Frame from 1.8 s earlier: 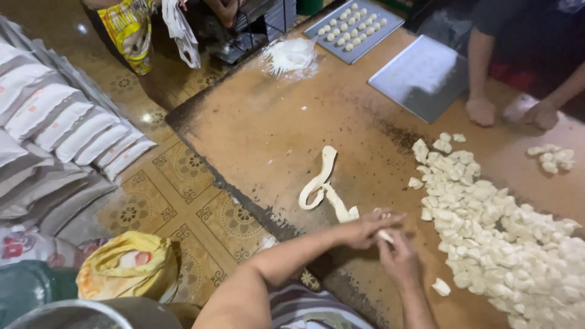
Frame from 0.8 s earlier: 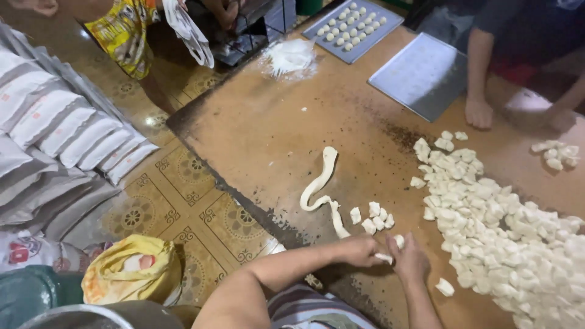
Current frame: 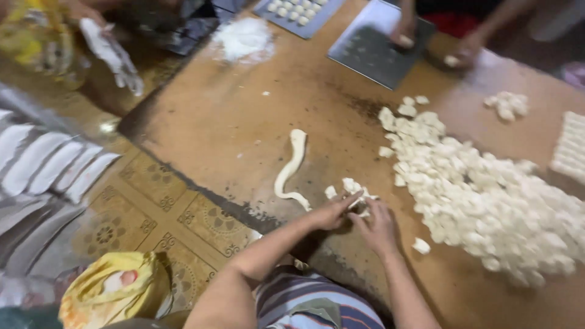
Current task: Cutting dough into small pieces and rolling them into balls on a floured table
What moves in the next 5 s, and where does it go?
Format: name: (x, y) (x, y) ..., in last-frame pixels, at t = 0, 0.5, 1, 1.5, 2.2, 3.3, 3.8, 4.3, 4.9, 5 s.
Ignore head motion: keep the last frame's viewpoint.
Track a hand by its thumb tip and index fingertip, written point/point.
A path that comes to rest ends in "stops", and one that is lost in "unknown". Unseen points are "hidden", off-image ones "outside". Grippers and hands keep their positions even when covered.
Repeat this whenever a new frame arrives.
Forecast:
long dough rope: (285, 178) (284, 177) (283, 180) (286, 178) (282, 180) (286, 180) (291, 181) (295, 163) (304, 169) (304, 172)
handful of cut dough pieces: (352, 191) (352, 191) (352, 191) (352, 191) (352, 191) (352, 191) (352, 191) (364, 190) hidden hidden
left hand: (346, 216)/(364, 191) (364, 234)/(365, 235) (358, 232)/(353, 235) (360, 215)/(369, 205) (368, 223)/(362, 231) (356, 206)/(366, 199) (357, 248)/(364, 249) (357, 198)/(368, 175) (318, 150)/(322, 143) (317, 157)/(321, 147)
right hand: (352, 214)/(366, 199) (369, 221)/(371, 207) (364, 205)/(369, 215) (350, 208)/(356, 203) (370, 203)/(374, 213) (357, 206)/(355, 198) (356, 211)/(367, 216) (360, 212)/(376, 180) (315, 185)/(329, 166) (306, 179)/(321, 154)

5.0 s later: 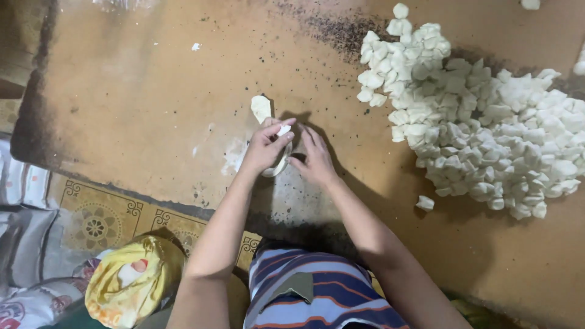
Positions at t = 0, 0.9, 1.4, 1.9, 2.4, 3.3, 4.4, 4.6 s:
long dough rope: (282, 151) (290, 176) (305, 208) (301, 197) (305, 193) (303, 192) (298, 179) (296, 182)
left hand: (293, 136)/(295, 120) (348, 214)/(340, 199) (369, 201)/(382, 179) (366, 198)/(382, 185) (370, 206)/(363, 209) (357, 195)/(359, 199) (340, 195)/(353, 173) (352, 187)/(363, 165)
right hand: (286, 159)/(297, 124) (346, 209)/(350, 195) (379, 215)/(381, 195) (363, 205)/(364, 197) (373, 179)/(379, 190) (355, 197)/(367, 190) (348, 189)/(362, 159) (349, 190)/(354, 179)

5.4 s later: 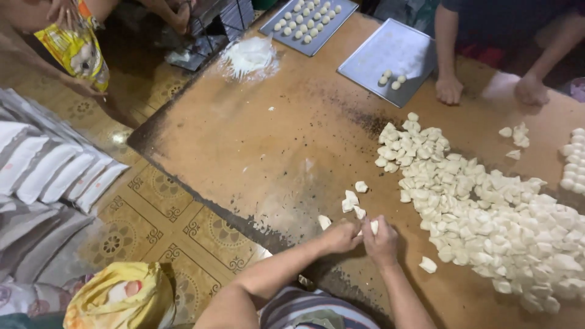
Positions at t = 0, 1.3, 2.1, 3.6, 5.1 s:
long dough rope: (352, 231) (364, 237) (364, 245) (374, 238) hidden
left hand: (367, 239)/(356, 239) (366, 242)/(357, 249) (372, 253)/(376, 252) (384, 254)/(380, 248) (364, 244)/(363, 231)
right hand: (365, 220)/(370, 226) (373, 219)/(380, 230) (382, 259)/(385, 238) (372, 247)/(388, 226) (410, 271)/(420, 264)

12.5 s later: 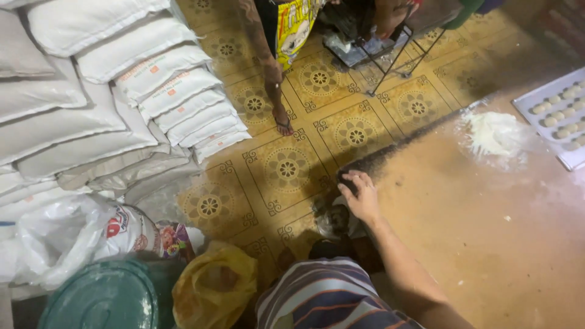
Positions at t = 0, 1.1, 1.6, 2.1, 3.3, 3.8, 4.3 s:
right hand: (340, 187)/(343, 178) (300, 94)/(303, 90) (318, 83)/(323, 82) (319, 51)/(322, 52) outside (342, 30)/(340, 32) (366, 8)/(375, 23)

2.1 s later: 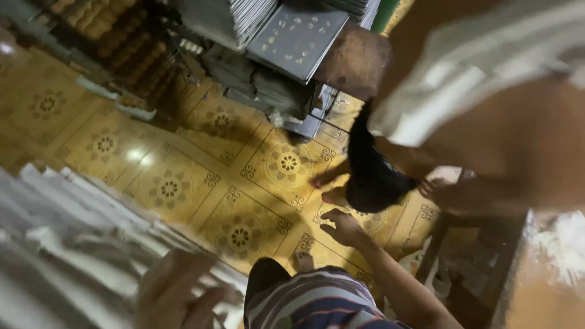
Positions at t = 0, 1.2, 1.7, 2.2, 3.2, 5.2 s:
stack of metal baking trays: (298, 38) outside (300, 11) (273, 3) (498, 306) outside
left hand: (225, 289)/(220, 265) (271, 87)/(270, 86) (269, 87)/(259, 94) (273, 101)/(269, 115) (350, 196)/(338, 201) outside
right hand: (321, 225)/(321, 217) (302, 78)/(299, 85) (301, 134)/(298, 132) (324, 113)/(339, 119) (369, 317)/(364, 310) outside

